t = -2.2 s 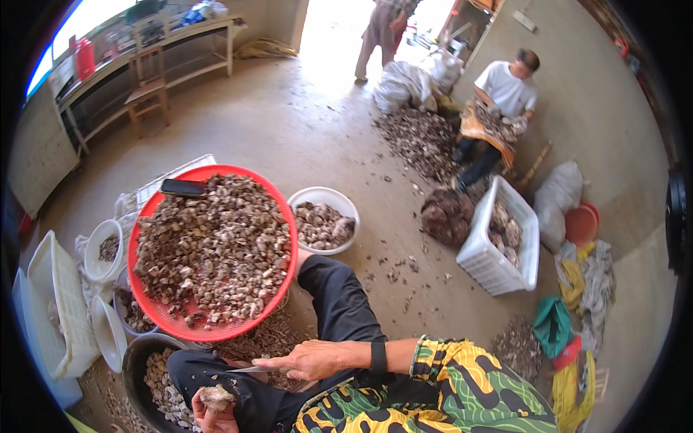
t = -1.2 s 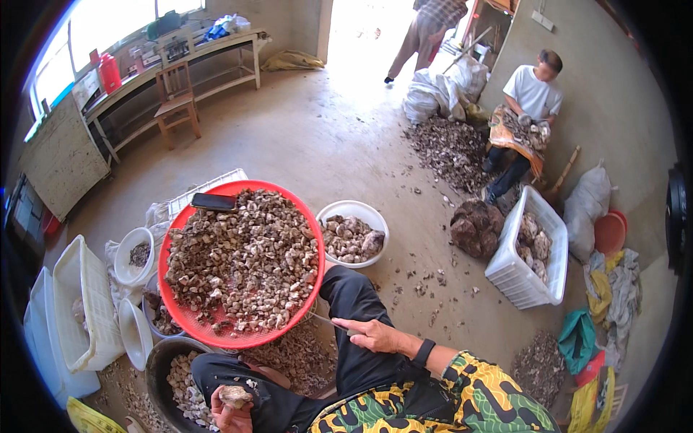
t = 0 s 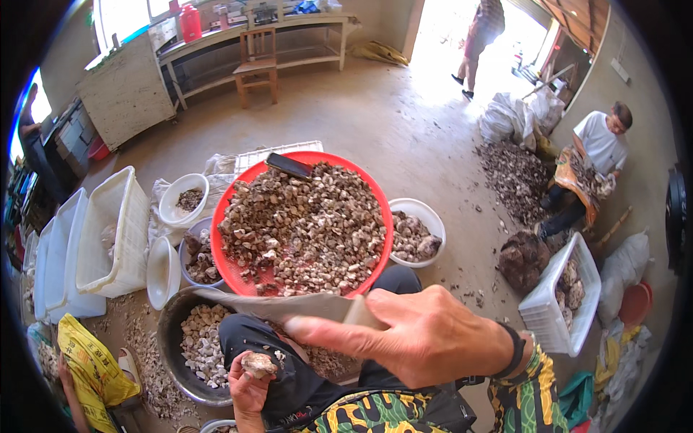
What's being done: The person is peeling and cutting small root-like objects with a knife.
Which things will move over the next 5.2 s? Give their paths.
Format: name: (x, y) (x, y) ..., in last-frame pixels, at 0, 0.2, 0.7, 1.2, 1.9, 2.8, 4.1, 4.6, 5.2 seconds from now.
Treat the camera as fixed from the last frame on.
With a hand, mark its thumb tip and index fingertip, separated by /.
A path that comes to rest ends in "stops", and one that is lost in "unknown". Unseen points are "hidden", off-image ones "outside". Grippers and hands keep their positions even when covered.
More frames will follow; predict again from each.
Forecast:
pointed paring knife: (309, 310) (223, 414) hidden hidden (303, 347) (316, 360) (317, 357) (317, 352) (306, 351)
brown and white root chunk: (259, 366) (245, 369) (254, 361) (255, 364) (281, 351) (276, 352) stops
left hand: (247, 372)/(246, 350) (239, 381)/(238, 359) (243, 369)/(245, 345) (242, 372)/(246, 348) (274, 359)/(274, 341) (267, 359)/(273, 338) (269, 356)/(270, 343) (272, 358)/(272, 337) (284, 356)/(272, 340)
right hand: (368, 343)/(302, 318) (312, 405)/(224, 419) outside outside (341, 366)/(310, 341) (355, 371)/(322, 355) (356, 369)/(320, 352) (353, 367)/(320, 348) (340, 369)/(308, 347)

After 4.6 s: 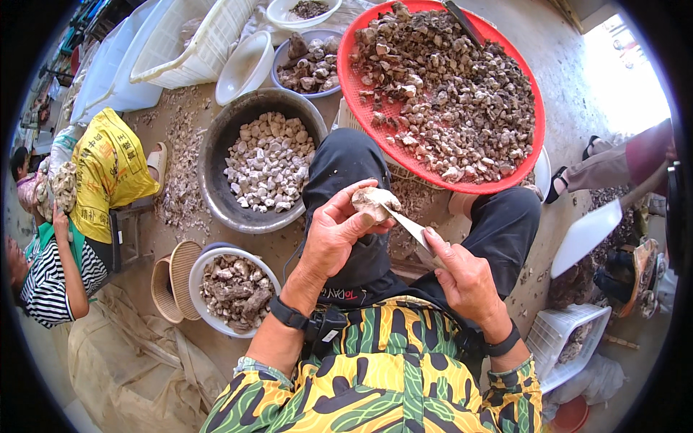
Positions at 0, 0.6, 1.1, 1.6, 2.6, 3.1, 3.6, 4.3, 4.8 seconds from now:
pointed paring knife: (417, 232) (406, 223) (389, 200) (408, 223) (410, 228) (414, 244) (397, 221) (413, 227) (405, 244)
brown and white root chunk: (376, 202) (372, 203) (374, 208) (366, 206) (377, 210) (378, 213) (376, 210) (373, 207) (361, 210)
left hand: (369, 213)/(375, 185) (383, 217)/(372, 188) (389, 222)/(373, 193) (360, 210)/(370, 191) (377, 223)/(384, 192) (378, 225)/(381, 196) (380, 224)/(383, 197) (371, 218)/(373, 184) (368, 225)/(363, 197)
right hand: (439, 272)/(429, 230) (427, 266)/(417, 221) (403, 244)/(403, 189) (436, 265)/(423, 216) (440, 268)/(423, 223) (446, 278)/(426, 236) (423, 265)/(408, 218) (434, 268)/(420, 222) (434, 281)/(418, 239)

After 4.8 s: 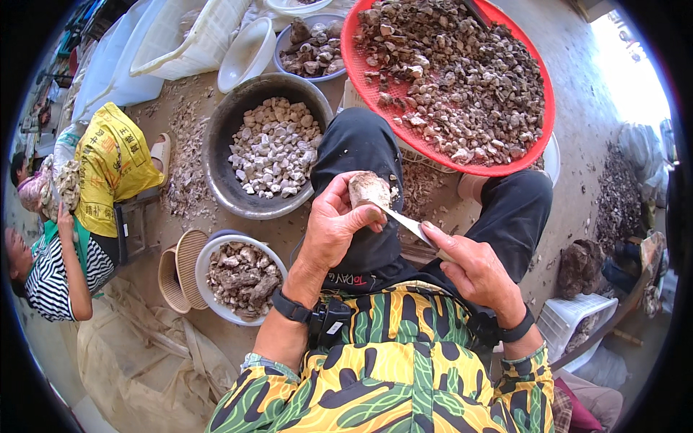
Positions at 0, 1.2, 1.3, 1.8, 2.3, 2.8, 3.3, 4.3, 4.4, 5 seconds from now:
pointed paring knife: (415, 227) (412, 217) (405, 211) (389, 182) (418, 223) (390, 203) (408, 203) (377, 198) (375, 192) (416, 165)
brown and white root chunk: (369, 192) (381, 193) (377, 192) (381, 195) (377, 199) (381, 202) (384, 204) (383, 198) (389, 204) (418, 206)
left hand: (377, 207)/(371, 179) (390, 210)/(383, 183) (388, 206)/(380, 181) (395, 210)/(385, 184) (373, 207)/(385, 186) (383, 216)/(391, 192) (385, 218)/(391, 191) (388, 224)/(391, 209) (391, 229)/(393, 213) (400, 233)/(406, 206)
right hand: (445, 266)/(429, 222) (443, 257)/(427, 211) (435, 254)/(421, 207) (412, 228)/(405, 182) (450, 257)/(431, 214) (425, 246)/(407, 195) (441, 248)/(424, 198) (408, 240)/(401, 186) (407, 237)/(399, 183) (421, 234)/(419, 183)

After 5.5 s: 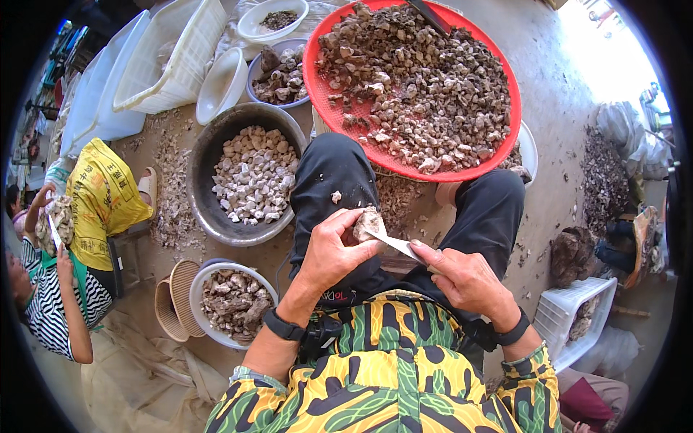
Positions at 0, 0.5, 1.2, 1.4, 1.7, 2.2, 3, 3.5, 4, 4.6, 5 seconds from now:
pointed paring knife: (404, 247) (384, 227) (395, 237) (386, 223) (394, 217) (396, 237) (403, 216) (392, 227) (394, 223) (415, 209) (395, 237)
left hand: (378, 246)/(371, 217) (379, 239)/(371, 224) (383, 244)/(376, 215) (385, 246)/(381, 220) (383, 249)/(382, 216) (381, 245)/(375, 212) (378, 246)/(372, 207) (382, 251)/(384, 214) (382, 245)/(381, 215) (362, 229)/(366, 204) (360, 226)/(364, 198)
right hand: (433, 277)/(415, 241) (413, 264)/(399, 223) (423, 274)/(411, 233) (411, 261)/(400, 219) (410, 251)/(400, 210) (421, 273)/(410, 230) (421, 250)/(413, 202) (416, 263)/(398, 217) (413, 259)/(394, 218) (428, 256)/(420, 208) (420, 275)/(407, 229)

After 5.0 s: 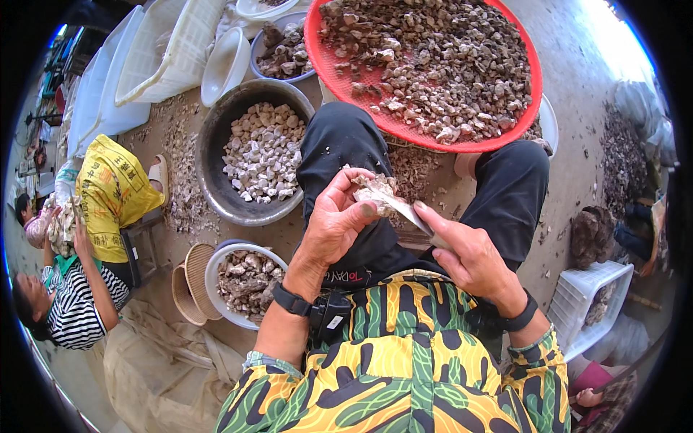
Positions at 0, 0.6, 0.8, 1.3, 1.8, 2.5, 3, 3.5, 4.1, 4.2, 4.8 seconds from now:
pointed paring knife: (410, 214) (420, 223) (419, 221) (417, 211) (396, 195) (413, 211) (393, 199) (401, 195) (452, 168) (458, 166) (440, 169)
brown and white root chunk: (376, 193) (374, 181) (374, 180) (372, 179) (368, 171) (371, 179) (375, 182) (380, 183) (425, 143) (432, 139) (424, 163)
left hand: (372, 203)/(376, 173) (364, 192)/(371, 159) (364, 191)/(373, 161) (367, 187)/(374, 163) (362, 180)/(369, 159) (369, 189)/(372, 165) (377, 195)/(377, 166) (375, 184)/(382, 160) (409, 119)/(421, 118) (422, 124)/(424, 118) (425, 176)/(422, 142)
right hand: (439, 255)/(423, 206) (448, 261)/(432, 216) (448, 258)/(432, 214) (446, 247)/(429, 205) (423, 242)/(414, 188) (435, 248)/(426, 195) (412, 235)/(405, 184) (425, 236)/(410, 178) (464, 211)/(447, 163) (465, 211)/(449, 164) (459, 214)/(446, 154)

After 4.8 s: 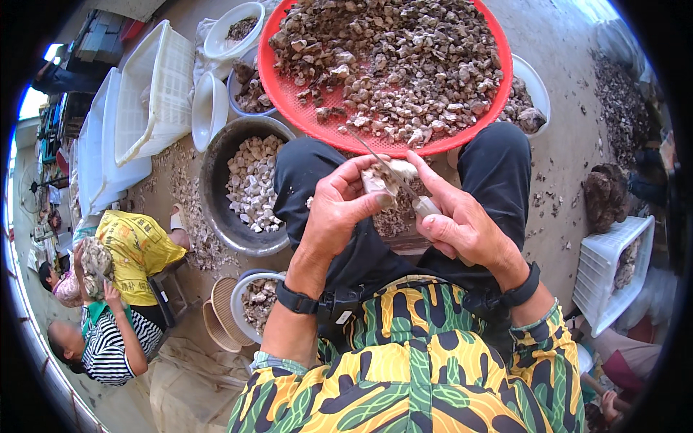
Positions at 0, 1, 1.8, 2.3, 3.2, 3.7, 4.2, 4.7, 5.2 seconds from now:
pointed paring knife: (403, 183) (377, 225) (360, 212) (385, 184) (371, 212) (380, 227) (363, 202) (379, 228) (364, 204)
brown and white root chunk: (387, 180) (345, 203) (353, 210) (351, 217) (350, 218) (352, 215) (361, 220) (347, 207) (358, 219)
left hand: (387, 194)/(384, 158) (330, 216)/(333, 184) (362, 224)/(348, 196) (354, 232)/(347, 197) (348, 230)/(343, 196) (352, 228)/(341, 198) (368, 234)/(351, 203) (343, 228)/(342, 189) (361, 232)/(349, 199)
right hand: (428, 225)/(409, 164) (413, 258)/(386, 206) (391, 245)/(374, 191) (407, 219)/(389, 174) (406, 246)/(378, 199) (422, 260)/(392, 219) (393, 236)/(375, 191) (415, 261)/(388, 217) (394, 236)/(375, 188)

